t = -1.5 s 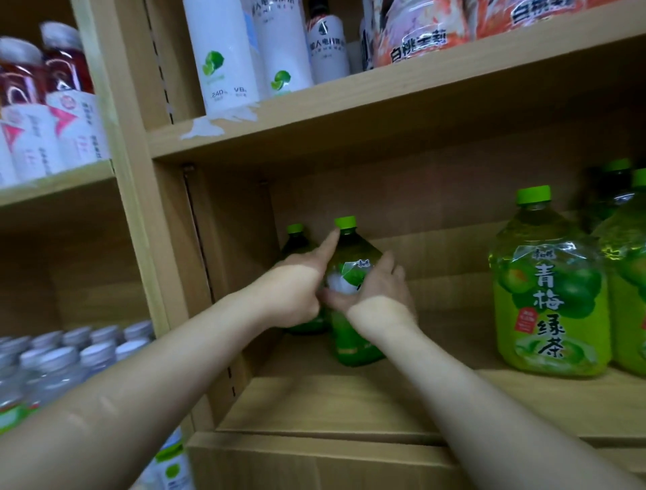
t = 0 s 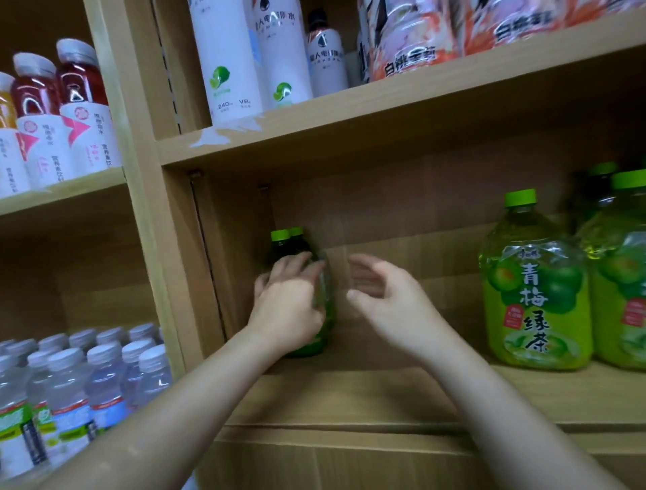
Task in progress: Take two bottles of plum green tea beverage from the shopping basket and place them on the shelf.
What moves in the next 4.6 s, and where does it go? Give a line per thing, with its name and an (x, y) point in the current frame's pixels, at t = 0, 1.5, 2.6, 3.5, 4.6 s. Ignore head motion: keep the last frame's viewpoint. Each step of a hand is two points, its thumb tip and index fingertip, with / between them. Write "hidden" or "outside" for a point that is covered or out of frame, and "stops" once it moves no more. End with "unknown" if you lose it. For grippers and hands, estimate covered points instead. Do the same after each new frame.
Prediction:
plum green tea bottle: (535, 289) (405, 279) (400, 274) hidden hidden
plum green tea bottle: (621, 278) (467, 271) (459, 266) outside hidden
left hand: (321, 306)/(327, 254) (421, 291)/(387, 267) (408, 293)/(390, 235) unknown
right hand: (348, 292)/(343, 253) (461, 266)/(488, 257) (461, 296)/(465, 246) unknown

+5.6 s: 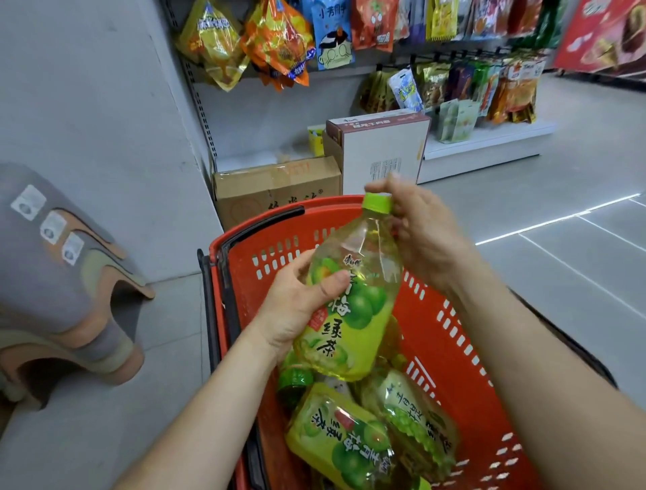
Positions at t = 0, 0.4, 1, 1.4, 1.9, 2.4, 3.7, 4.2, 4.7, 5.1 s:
plum green tea bottle: (348, 293) (285, 259) (286, 264) (284, 263) (284, 261) (68, 266) hidden hidden hidden hidden
plum green tea bottle: hidden (367, 316) (355, 312) (350, 301) (351, 240) (252, 201) hidden hidden hidden hidden
left hand: (356, 278)/(345, 257) (285, 237)/(272, 237) (292, 236)/(271, 242) (291, 239)/(270, 242) (293, 240)/(271, 234) (23, 245)/(89, 219) unknown
right hand: (381, 181)/(363, 199) (330, 368)/(353, 326) (354, 319)/(357, 313) (338, 270)/(361, 282) (349, 200)/(356, 195) (186, 24)/(178, 14) unknown

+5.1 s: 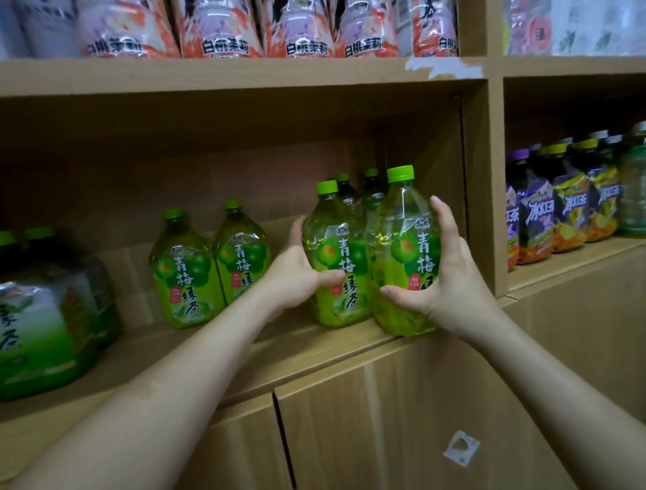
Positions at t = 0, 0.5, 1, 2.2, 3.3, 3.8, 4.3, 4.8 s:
plum green tea bottle: (338, 259) (248, 282) (196, 279) (196, 279) (174, 285) (171, 284) (172, 283) (199, 295)
plum green tea bottle: (408, 259) (340, 269) (313, 259) (292, 246) stops
left hand: (348, 277)/(311, 213) (246, 301)/(225, 234) (221, 294)/(233, 221) (236, 292)/(179, 215) (194, 331)/(173, 270) (195, 326)/(143, 237) (192, 303)/(145, 222) (491, 269)/(536, 269)
right hand: (380, 292)/(432, 194) (308, 296)/(358, 205) (285, 282)/(326, 203) (266, 265)/(288, 219) (188, 300)/(210, 235) (192, 312)/(188, 239) (204, 316)/(206, 238) (519, 295)/(505, 313)

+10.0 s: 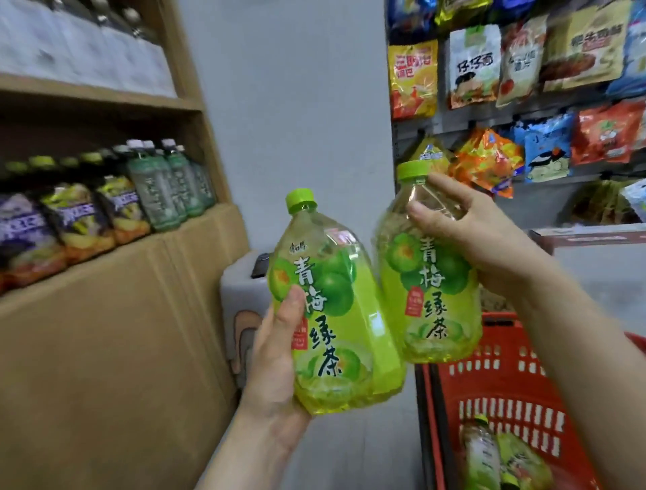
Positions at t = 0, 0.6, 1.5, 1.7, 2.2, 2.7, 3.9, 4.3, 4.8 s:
plum green tea bottle: (331, 311) outside outside hidden hidden hidden hidden hidden hidden
plum green tea bottle: (429, 271) outside outside outside outside outside outside outside outside
left hand: (315, 297)/(337, 287) outside unknown
right hand: (409, 218)/(408, 177) outside outside outside unknown

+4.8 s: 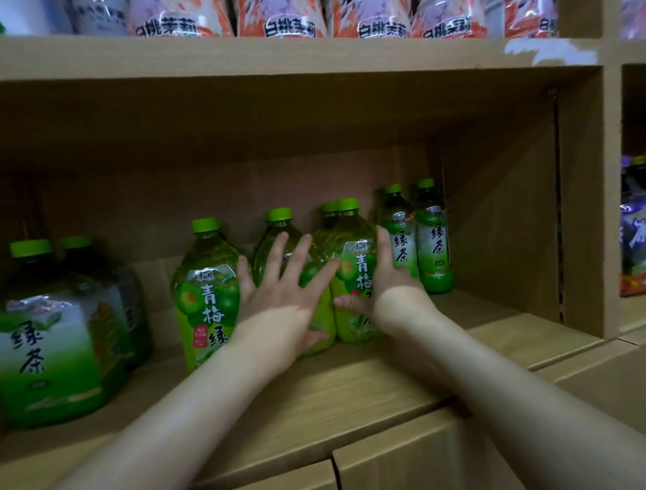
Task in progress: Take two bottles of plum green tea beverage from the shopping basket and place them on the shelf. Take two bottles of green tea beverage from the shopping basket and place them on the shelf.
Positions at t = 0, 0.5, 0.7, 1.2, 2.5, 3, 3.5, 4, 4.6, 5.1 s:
plum green tea bottle: (210, 298) (209, 303) (211, 303) (267, 329) stops
plum green tea bottle: (293, 285) (287, 290) (291, 290) (339, 307) stops
plum green tea bottle: (358, 275) (356, 275) (359, 274) (401, 285) stops
left hand: (330, 327)/(340, 247) (293, 323)/(294, 244) (293, 324)/(298, 239) (592, 367)/(590, 342) unknown
right hand: (335, 301)/(380, 225) (334, 297)/(378, 224) (359, 301)/(377, 234) outside/(617, 361) unknown

